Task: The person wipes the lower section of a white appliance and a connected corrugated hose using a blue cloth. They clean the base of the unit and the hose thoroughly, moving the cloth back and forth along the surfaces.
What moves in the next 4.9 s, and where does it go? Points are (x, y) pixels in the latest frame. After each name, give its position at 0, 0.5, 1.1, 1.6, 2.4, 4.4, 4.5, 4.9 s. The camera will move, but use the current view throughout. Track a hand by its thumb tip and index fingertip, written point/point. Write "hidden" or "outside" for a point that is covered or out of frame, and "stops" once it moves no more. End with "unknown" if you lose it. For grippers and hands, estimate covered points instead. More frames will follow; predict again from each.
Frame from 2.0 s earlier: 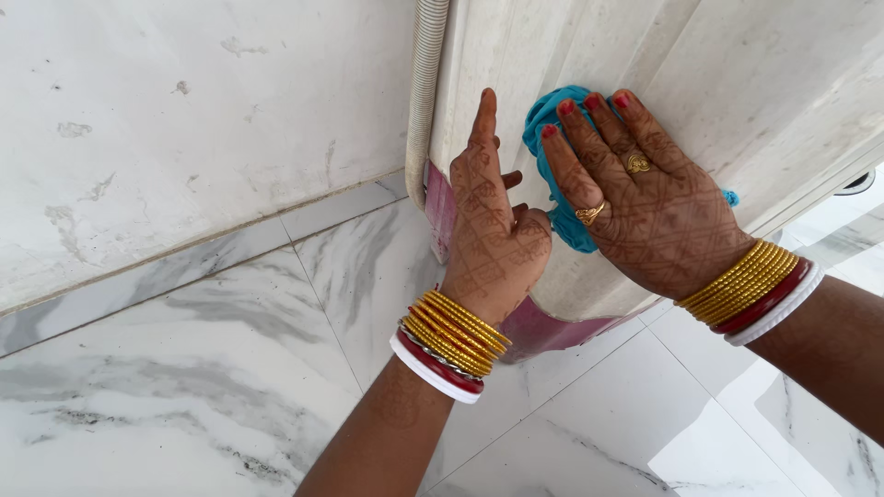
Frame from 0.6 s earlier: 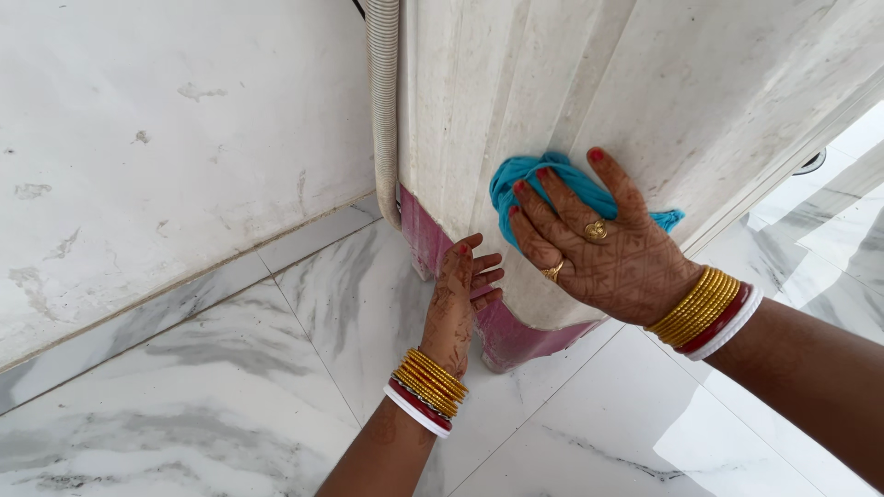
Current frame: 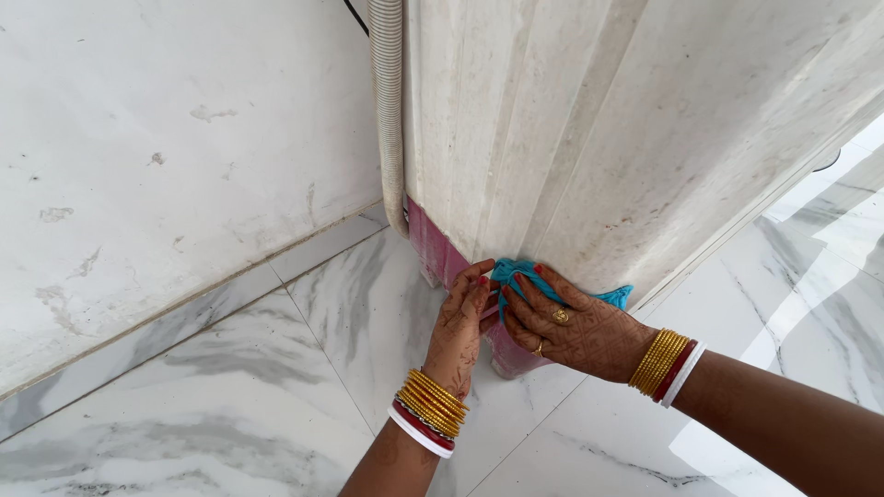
blue cloth: (532, 283) (613, 294) (639, 273) (630, 281) (572, 299) hidden (522, 201) (546, 190)
left hand: (482, 278)/(496, 264) (593, 299)/(549, 245) (604, 278)/(542, 230) (589, 276)/(542, 243) (502, 258)/(514, 241) (472, 302)/(471, 220) (451, 332)/(456, 253) (395, 373)/(418, 325)
right hand: (552, 337)/(508, 311) (602, 323)/(614, 323) (613, 303)/(635, 302) (601, 309)/(619, 316) (537, 347)/(517, 323) unknown

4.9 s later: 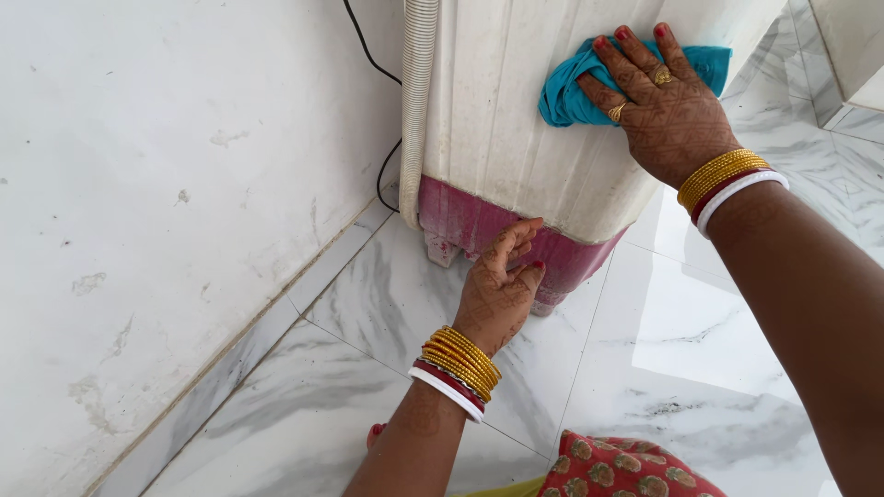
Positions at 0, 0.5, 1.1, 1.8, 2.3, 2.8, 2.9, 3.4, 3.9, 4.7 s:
blue cloth: (597, 80) (607, 58) outside outside outside outside outside (574, 11) (564, 58) (592, 108)
left hand: (541, 268)/(543, 222) (591, 154)/(588, 122) (636, 41)/outside outside outside outside outside (561, 78)/outside (561, 115)/(563, 51) (592, 175)/(601, 100)
right hand: (628, 119)/(582, 80) (634, 86)/(610, 65) (665, 52)/outside outside outside (645, 1)/outside outside (580, 81)/(551, 48) (562, 126)/(542, 91) (586, 181)/(576, 129)

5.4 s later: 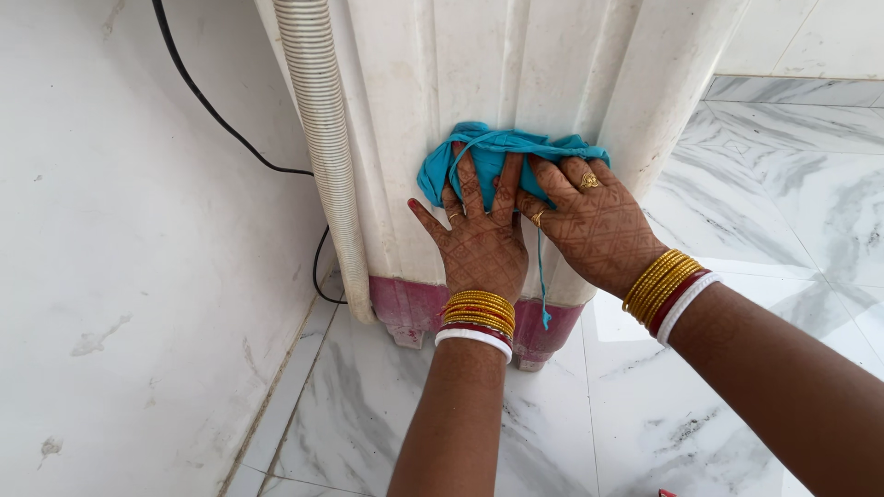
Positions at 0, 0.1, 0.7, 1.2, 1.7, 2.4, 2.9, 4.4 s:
blue cloth: (508, 160) (504, 180) (517, 165) (505, 224) (496, 215) (514, 207) (514, 270) (521, 273)
left hand: (516, 208)/(515, 144) (525, 230)/(508, 164) (568, 236)/(536, 156) (544, 273)/(524, 213) (523, 258)/(510, 209) (559, 258)/(533, 201) (544, 306)/(535, 261) (534, 314)/(520, 270)
right hand: (543, 226)/(516, 198) (541, 241)/(515, 216) (561, 237)/(534, 198) (551, 282)/(516, 249) (547, 269)/(507, 247) (557, 260)/(532, 235) (563, 312)/(533, 296) (558, 303)/(532, 274)

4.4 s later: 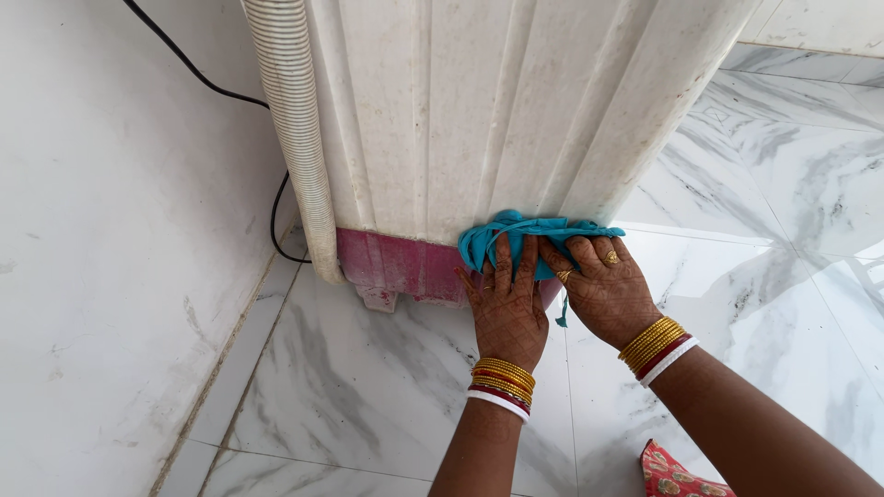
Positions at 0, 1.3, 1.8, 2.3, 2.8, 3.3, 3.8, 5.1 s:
blue cloth: (528, 237) (499, 237) (456, 224) (447, 215) (417, 188) (385, 149) (368, 202) outside
left hand: (539, 283)/(530, 233) (502, 320)/(483, 247) (485, 297)/(447, 230) (469, 264)/(439, 213) (448, 236)/(408, 187) (408, 202)/(370, 150) (399, 250)/(367, 205) (436, 9)/outside
right hand: (564, 272)/(541, 239) (527, 290)/(509, 251) (494, 271)/(459, 225) (496, 269)/(466, 227) (448, 238)/(421, 196) (428, 201)/(387, 160) (413, 244)/(375, 214) (525, 11)/outside

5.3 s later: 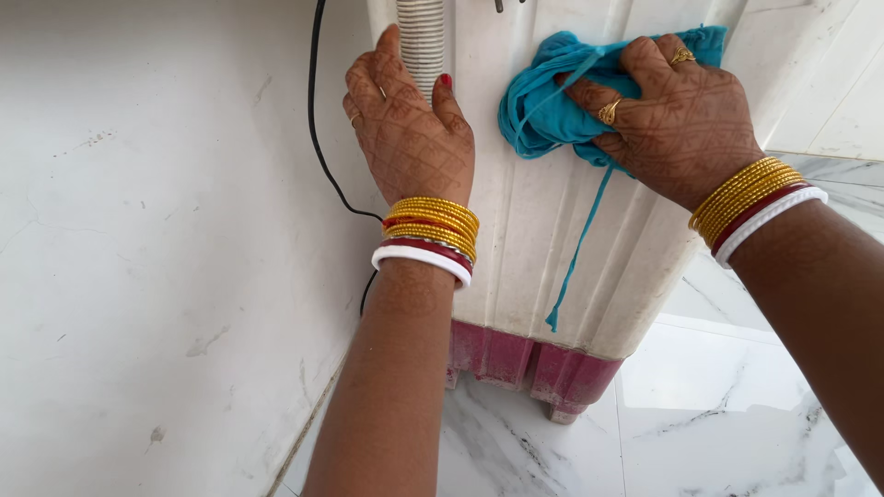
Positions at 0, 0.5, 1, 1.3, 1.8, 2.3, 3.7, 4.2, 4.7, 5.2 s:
blue cloth: (580, 97) (585, 97) (579, 113) (571, 149) (650, 168) (652, 256) (617, 425) (614, 427) (652, 347) (516, 402)
white corrugated hose: (421, 62) (391, 35) (444, 46) (402, 169) outside (601, 445) (592, 466) (596, 383) (606, 343) (506, 310)
left hand: (437, 79)/(386, 33) (430, 33)/(389, 13) (488, 43)/(451, 23) (444, 156)/(407, 142) outside/(602, 480) (644, 458)/(599, 410) outside/(577, 431) (562, 424)/(555, 381) (545, 421)/(530, 383) (469, 398)/(451, 365)
right hand: (599, 146)/(571, 85) (596, 154)/(560, 83) (587, 169)/(554, 105) (581, 199)/(548, 145) (675, 206)/(635, 158) (666, 257)/(661, 220) (652, 463)/(661, 413) (614, 453)/(632, 401) (604, 360)/(677, 311) (486, 430)/(502, 375)

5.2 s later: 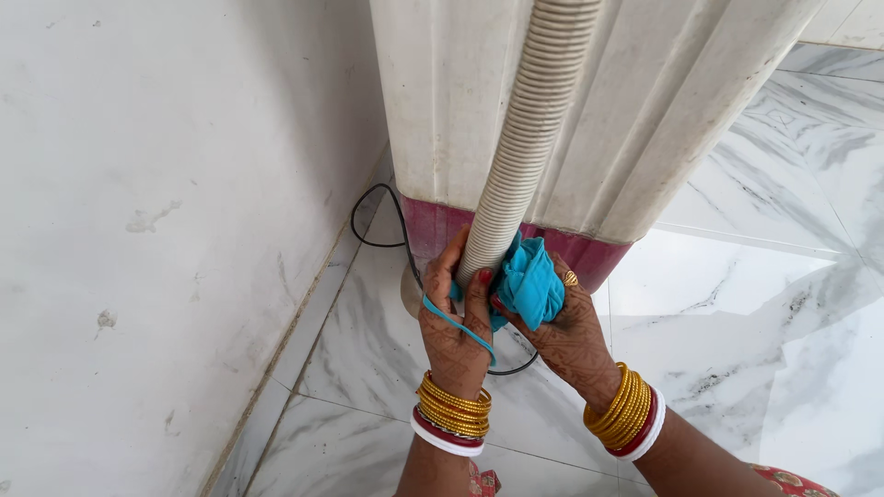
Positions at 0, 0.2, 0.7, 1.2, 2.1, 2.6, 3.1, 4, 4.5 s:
blue cloth: (529, 280) (522, 231) (453, 253) (545, 76) (497, 294) (479, 257) (495, 232) (444, 263) (437, 265)
white corrugated hose: (504, 200) (476, 182) (413, 188) (488, 183) (474, 173) (447, 171) (509, 162) (467, 187) (486, 202)
left hand: (482, 272)/(463, 235) (463, 266)/(437, 230) (422, 258)/(405, 235) (484, 273)/(460, 229) (456, 266)/(429, 229) (440, 258)/(431, 257) (431, 293)/(439, 271) (461, 272)/(406, 242) (451, 259)/(410, 231)
right hand: (497, 309)/(512, 254) (494, 285)/(530, 201) (432, 284)/(435, 249) (498, 106)/(521, 73) (476, 317)/(486, 275) (499, 261)/(481, 232) (472, 247)/(518, 186) (409, 293)/(467, 232) (498, 250)/(466, 228)

